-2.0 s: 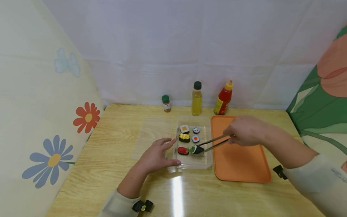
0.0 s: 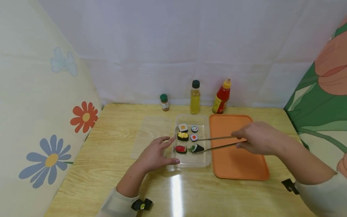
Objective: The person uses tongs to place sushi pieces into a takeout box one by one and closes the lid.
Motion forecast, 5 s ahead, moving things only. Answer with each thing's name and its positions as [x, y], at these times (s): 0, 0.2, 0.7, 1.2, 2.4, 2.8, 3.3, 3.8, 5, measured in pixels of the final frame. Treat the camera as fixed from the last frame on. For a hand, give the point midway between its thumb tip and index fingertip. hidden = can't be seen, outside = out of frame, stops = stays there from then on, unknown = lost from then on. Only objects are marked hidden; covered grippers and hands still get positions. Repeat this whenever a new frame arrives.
metal tongs: [228, 141] [229, 142] [234, 142] [246, 144] [276, 147] [283, 149] [282, 151] [282, 151] [279, 150]
right hand: [221, 142] [224, 143] [233, 144] [247, 149] [272, 155] [278, 157] [279, 158] [276, 160] [263, 151]

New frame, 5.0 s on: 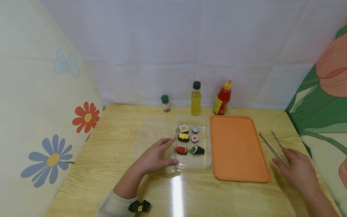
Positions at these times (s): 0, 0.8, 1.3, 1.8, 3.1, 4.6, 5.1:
metal tongs: [280, 152] [284, 159] stops
clear plastic lid: [152, 138] [152, 138] [152, 138] [152, 138] [152, 138] [146, 139] [145, 137]
right hand: [264, 153] [226, 147] [209, 146] [187, 149] [145, 167] [140, 163] [147, 153]

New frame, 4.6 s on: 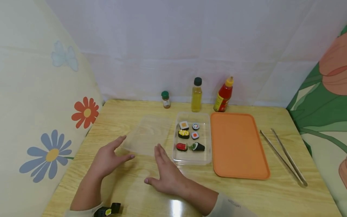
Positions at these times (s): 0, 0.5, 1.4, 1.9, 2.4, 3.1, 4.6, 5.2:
clear plastic lid: [146, 136] [146, 134] [140, 138] [148, 136] [163, 129] [182, 126] [192, 136] [192, 137]
left hand: [121, 144] [114, 136] [106, 128] [113, 123] [134, 126] [152, 126] [165, 130] [166, 137]
right hand: [140, 160] [147, 149] [152, 148] [162, 145] [176, 141] [190, 135] [198, 138] [196, 142]

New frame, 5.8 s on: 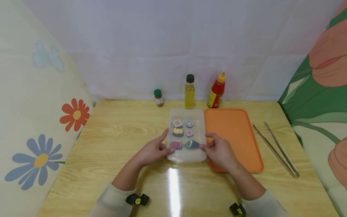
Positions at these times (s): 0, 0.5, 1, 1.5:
left hand: [161, 137] [158, 122] [163, 114] unknown
right hand: [191, 139] [192, 123] [187, 113] unknown

